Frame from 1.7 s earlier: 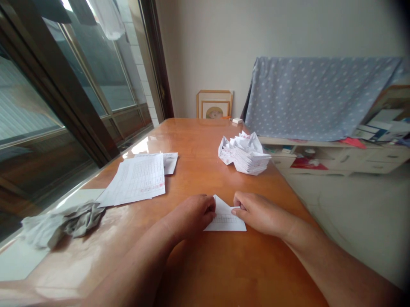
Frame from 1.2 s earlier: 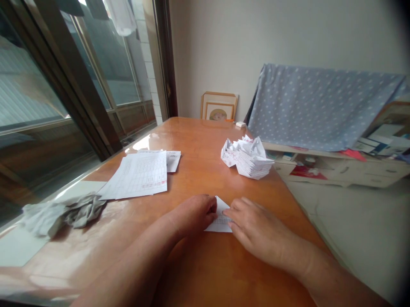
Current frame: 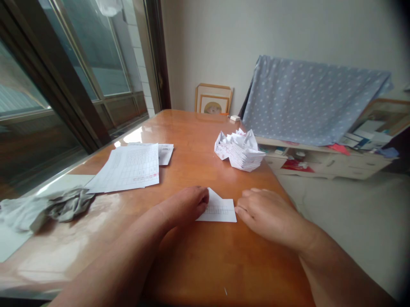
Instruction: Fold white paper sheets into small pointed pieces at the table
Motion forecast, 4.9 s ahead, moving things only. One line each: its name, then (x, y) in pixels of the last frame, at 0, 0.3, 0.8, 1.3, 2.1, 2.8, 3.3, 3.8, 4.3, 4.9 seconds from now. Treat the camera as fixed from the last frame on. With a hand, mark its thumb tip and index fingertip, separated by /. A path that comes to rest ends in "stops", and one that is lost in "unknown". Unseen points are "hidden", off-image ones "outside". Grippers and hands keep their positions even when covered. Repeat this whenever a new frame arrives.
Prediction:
folded white paper sheet: (216, 209) (213, 208) (210, 208) (206, 209) (205, 210) (206, 208) (208, 207) (209, 210) (215, 197) (226, 175)
left hand: (204, 205)/(205, 206) (211, 206)/(205, 206) (199, 208)/(201, 206) (188, 208)/(192, 201) (180, 199)/(182, 194) (194, 199)/(188, 198) (196, 206)/(192, 199) (198, 208)/(195, 200) (207, 196)/(204, 192) (211, 189)/(209, 186)
right hand: (238, 207)/(244, 214) (224, 207)/(224, 211) (222, 209)/(223, 211) (222, 210)/(222, 212) (219, 211)/(222, 212) (221, 212)/(221, 212) (223, 197)/(224, 200) (222, 202)/(224, 203) (228, 182)/(229, 175) (226, 181)/(223, 174)

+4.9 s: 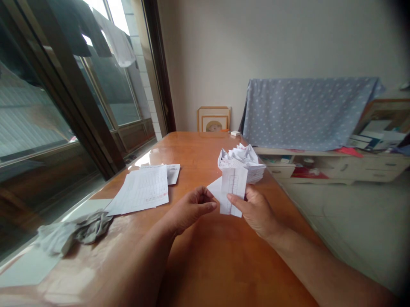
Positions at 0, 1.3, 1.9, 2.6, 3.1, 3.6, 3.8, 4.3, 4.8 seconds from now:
folded white paper sheet: (229, 190) (219, 217) (224, 217) (226, 217) (223, 217) (224, 217) (226, 217) (223, 217) (219, 218)
left hand: (217, 205)/(215, 202) (207, 220)/(207, 220) (213, 222)/(215, 224) (219, 222)/(214, 222) (217, 221)/(214, 222) (216, 221)/(214, 222) (217, 221)/(214, 222) (216, 221)/(214, 222) (206, 220)/(212, 221)
right hand: (230, 196)/(226, 189) (233, 219)/(238, 221) (233, 220)/(237, 221) (239, 219)/(247, 219) (234, 237)/(229, 228) (234, 256)/(230, 232) (242, 249)/(243, 236) (238, 224)/(236, 230) (234, 236)/(226, 236)

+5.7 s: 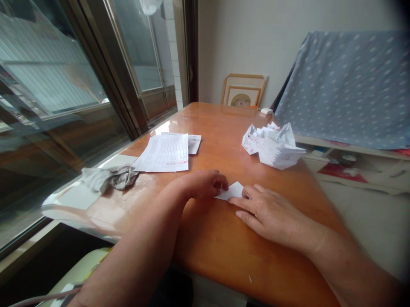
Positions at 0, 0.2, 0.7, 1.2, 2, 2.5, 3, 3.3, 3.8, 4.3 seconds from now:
folded white paper sheet: (233, 192) (231, 192) (227, 191) (227, 192) (240, 194) (242, 194) (243, 194) (243, 172) (250, 165) (256, 162)
left hand: (217, 193)/(226, 192) (215, 193)/(224, 191) (212, 194)/(222, 191) (210, 193)/(222, 191) (210, 190)/(223, 190) (227, 189)/(226, 188) (230, 193)/(230, 189) (232, 175)/(225, 175) (240, 171)/(232, 168) (266, 174)/(262, 182)
right hand: (241, 212)/(230, 204) (237, 212)/(228, 204) (225, 211)/(217, 199) (229, 212)/(222, 204) (278, 211)/(282, 219) (258, 195)/(260, 197) (254, 192)/(258, 195) (259, 171)/(262, 160) (252, 172)/(244, 175) (253, 171)/(242, 173)

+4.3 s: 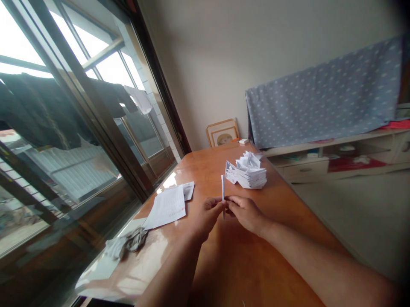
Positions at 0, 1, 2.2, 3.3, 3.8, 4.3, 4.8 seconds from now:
folded white paper sheet: (224, 194) (222, 199) (220, 199) (214, 195) (218, 198) (220, 201) (221, 203)
left hand: (228, 203)/(231, 209) (219, 203)/(215, 204) (218, 202)/(215, 206) (214, 198)/(218, 197) (216, 200)/(217, 202) (216, 202)/(216, 202) (219, 206)/(220, 203)
right hand: (226, 202)/(222, 205) (226, 202)/(227, 206) (225, 203)/(229, 209) (229, 196)/(226, 203) (222, 204)/(222, 217) (220, 210)/(223, 218) (228, 204)/(229, 194)

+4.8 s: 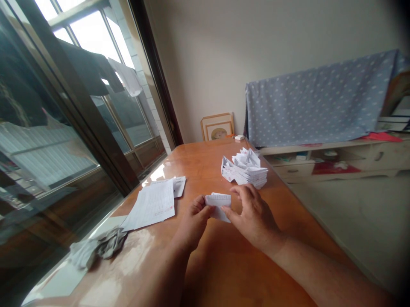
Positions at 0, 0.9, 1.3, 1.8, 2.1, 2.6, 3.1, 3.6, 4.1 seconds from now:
folded white paper sheet: (219, 206) (222, 218) (222, 219) (223, 216) (221, 203) (220, 196) (218, 199) (215, 203) (226, 221)
left hand: (217, 208)/(218, 204) (222, 208)/(220, 216) (222, 207)/(220, 216) (215, 201)/(217, 214) (216, 201)/(220, 201) (214, 207)/(216, 199) (214, 205)/(211, 202) (213, 202)/(211, 205) (219, 215)/(219, 213)
right hand: (228, 207)/(230, 195) (228, 210)/(227, 215) (228, 210)/(227, 216) (229, 209)/(228, 196) (226, 206)/(228, 196) (229, 205)/(225, 206) (228, 207)/(220, 202) (230, 212)/(217, 198) (229, 207)/(223, 204)

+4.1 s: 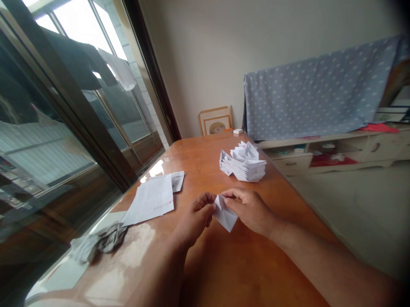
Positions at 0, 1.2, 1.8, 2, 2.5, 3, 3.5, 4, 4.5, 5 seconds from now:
folded white paper sheet: (224, 213) (228, 219) (226, 210) (226, 206) (218, 214) (221, 205) (224, 217) (211, 230) (209, 229) (207, 231)
left hand: (217, 208)/(217, 205) (223, 207)/(219, 213) (220, 203)/(216, 205) (218, 202)/(214, 200) (219, 201)/(218, 198) (214, 206)/(214, 205) (207, 216)/(213, 212) (199, 239)/(205, 232) (195, 238)/(201, 229) (193, 230)/(202, 227)
right hand: (227, 199)/(221, 197) (225, 204)/(227, 207) (222, 201)/(224, 188) (224, 201)/(225, 185) (219, 206)/(219, 193) (224, 205)/(224, 210) (229, 198)/(235, 209) (222, 223)/(221, 229) (221, 234)/(225, 238) (225, 236)/(219, 244)

